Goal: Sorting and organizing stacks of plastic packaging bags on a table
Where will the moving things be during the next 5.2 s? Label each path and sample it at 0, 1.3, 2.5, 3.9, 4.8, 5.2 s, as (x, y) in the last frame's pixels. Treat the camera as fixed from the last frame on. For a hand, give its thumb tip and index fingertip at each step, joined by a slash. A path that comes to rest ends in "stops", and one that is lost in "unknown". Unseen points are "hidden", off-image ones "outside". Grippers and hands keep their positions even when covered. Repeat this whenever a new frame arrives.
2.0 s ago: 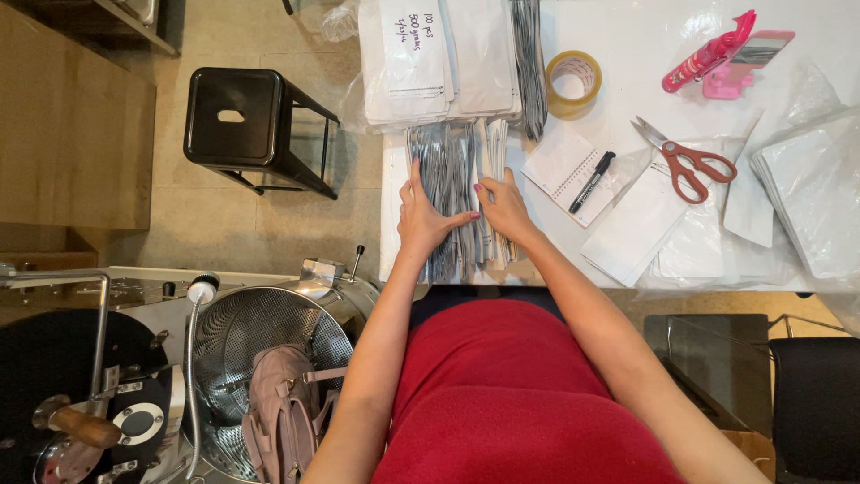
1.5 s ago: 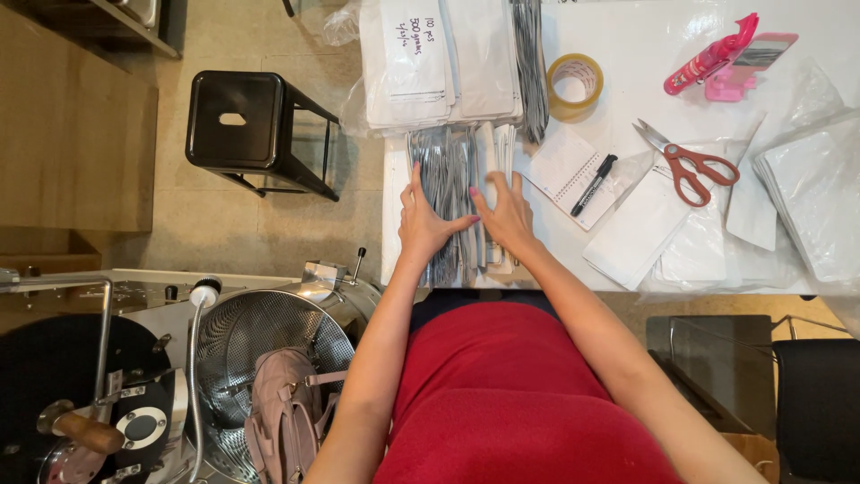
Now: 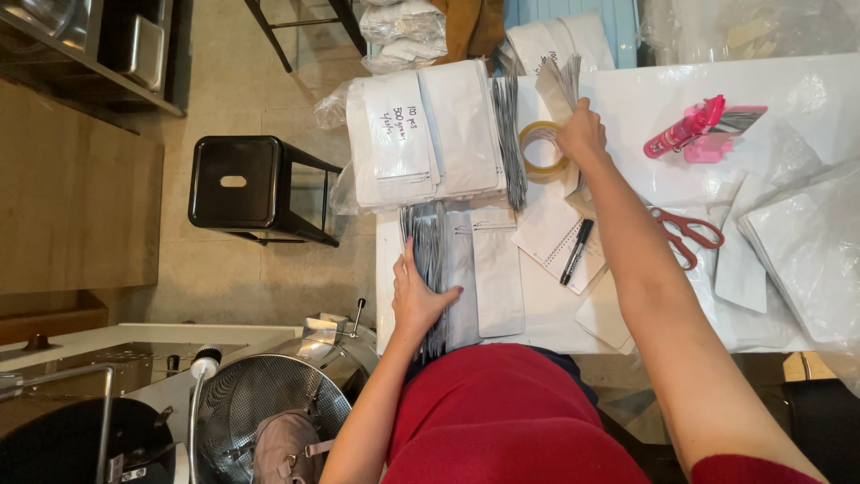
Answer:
large stack of silver-edged bags: (430, 276) (431, 278) (446, 285) stops
bundle of white packaging bags: (564, 114) (588, 144) stops
right hand: (566, 132)/(578, 113) (484, 278)/(503, 256) (472, 288)/(473, 264) (498, 280)/(475, 265) (494, 280)/(486, 258) (469, 292)/(467, 280)

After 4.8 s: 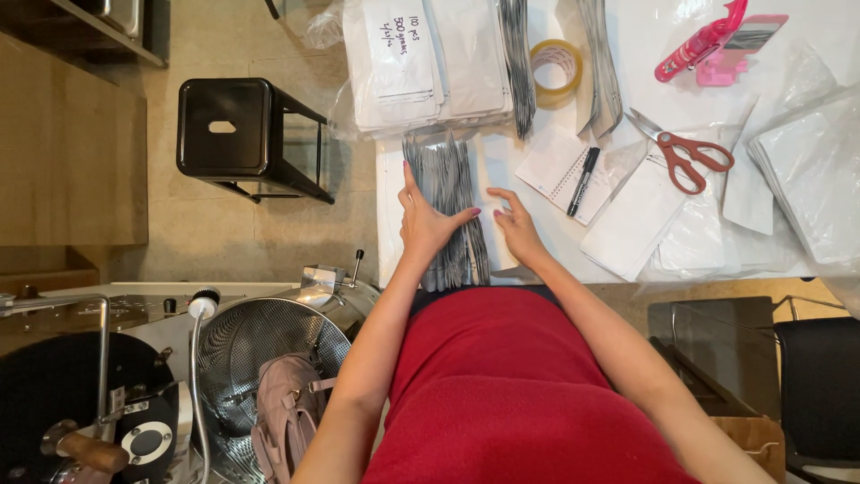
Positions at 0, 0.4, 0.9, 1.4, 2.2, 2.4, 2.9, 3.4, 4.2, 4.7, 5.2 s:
right hand: (497, 211)/(489, 188) (472, 221)/(470, 211) (488, 216)/(482, 214) (505, 209)/(484, 185) (475, 221)/(469, 221) (487, 218)/(479, 222) (496, 217)/(497, 188) (472, 219)/(469, 212) (504, 211)/(489, 187) (471, 221)/(464, 215) (496, 215)/(492, 184)

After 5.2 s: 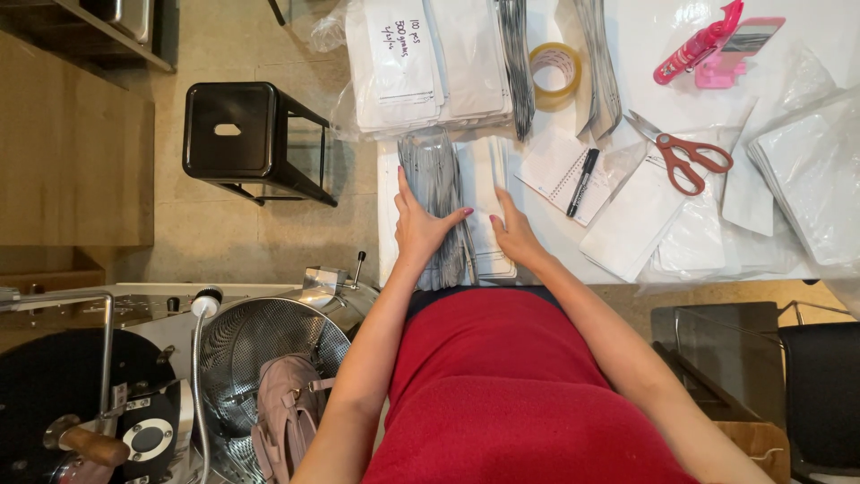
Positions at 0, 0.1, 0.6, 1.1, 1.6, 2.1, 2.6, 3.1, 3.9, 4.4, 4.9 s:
right hand: (497, 217)/(493, 186) (497, 218)/(499, 174) (475, 219)/(466, 218) (496, 221)/(478, 186) (465, 229)/(466, 214) (486, 221)/(487, 177) (464, 222)/(460, 209) (473, 220)/(468, 219) (482, 215)/(487, 176) (455, 219)/(458, 199) (486, 214)/(476, 181)

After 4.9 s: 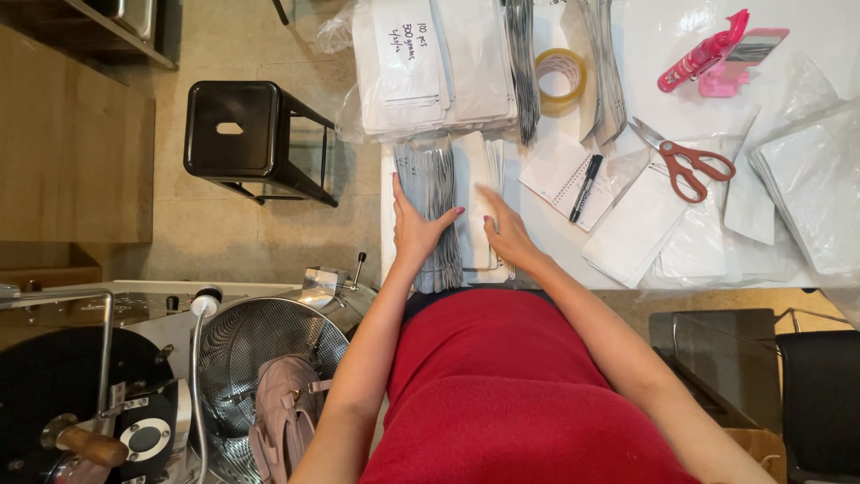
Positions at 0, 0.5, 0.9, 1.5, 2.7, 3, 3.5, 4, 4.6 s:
bundle of white packaging bags: (484, 208) (482, 206) (480, 207) (482, 205) (658, 49) (638, 60) (644, 59) (635, 86) (636, 86)
left hand: (461, 208)/(390, 173) (462, 208)/(390, 173) (460, 207)/(390, 172) (451, 210)/(411, 171) (449, 210)/(440, 173) stops
right hand: (489, 219)/(479, 185) (461, 228)/(456, 216) (474, 224)/(464, 212) (466, 221)/(458, 205) (679, 72)/(654, 26) (654, 77)/(632, 42) (653, 78)/(642, 37) (626, 96)/(652, 65) (646, 91)/(652, 71)

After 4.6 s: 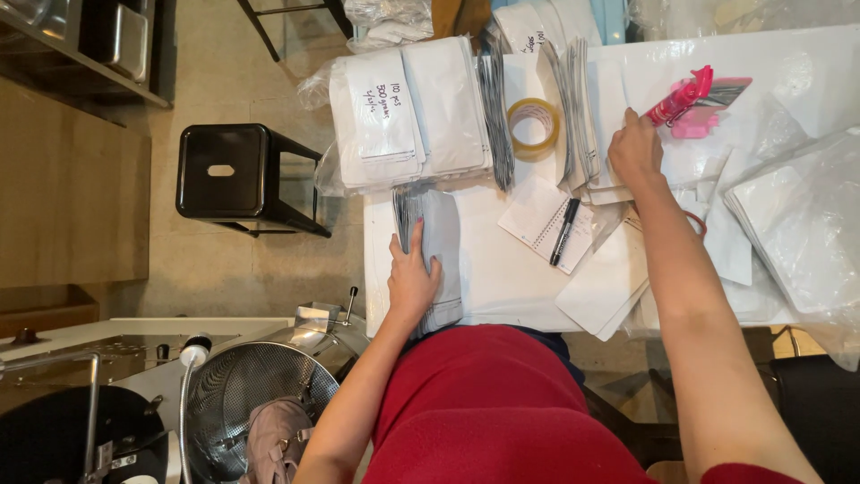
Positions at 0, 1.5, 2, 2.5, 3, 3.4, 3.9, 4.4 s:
left hand: (432, 261)/(419, 222) (449, 260)/(400, 233) (448, 257)/(399, 230) (448, 258)/(398, 231) (447, 258)/(397, 233) stops
right hand: (623, 133)/(629, 112) (472, 250)/(479, 222) (449, 264)/(453, 241) (464, 259)/(448, 250) (447, 268)/(446, 255) (466, 263)/(467, 225) (445, 272)/(444, 256) (466, 267)/(466, 224)

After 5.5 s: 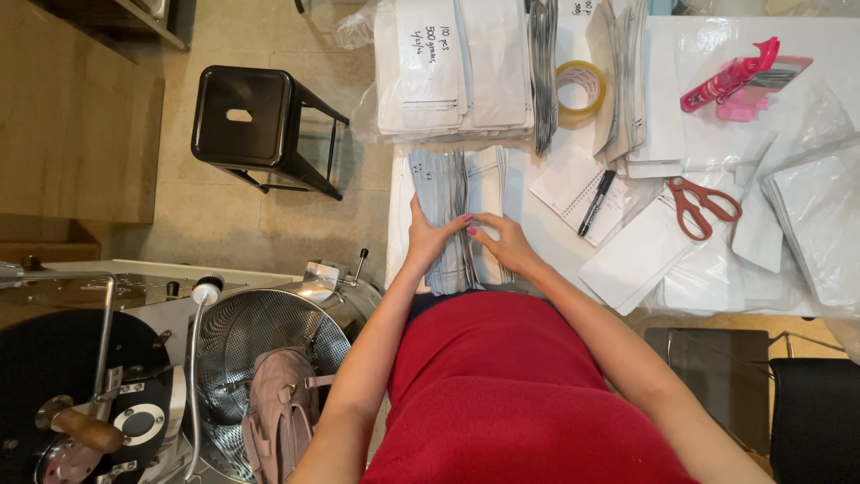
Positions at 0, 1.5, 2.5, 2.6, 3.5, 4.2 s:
left hand: (474, 211)/(420, 185) (472, 207)/(421, 184) (463, 204)/(419, 184) (466, 204)/(421, 181) (450, 216)/(421, 188) (458, 220)/(426, 180)
right hand: (467, 230)/(465, 215) (467, 228)/(467, 215) (478, 225)/(464, 212) (468, 224)/(462, 215) (480, 226)/(523, 178) (466, 222)/(476, 219)

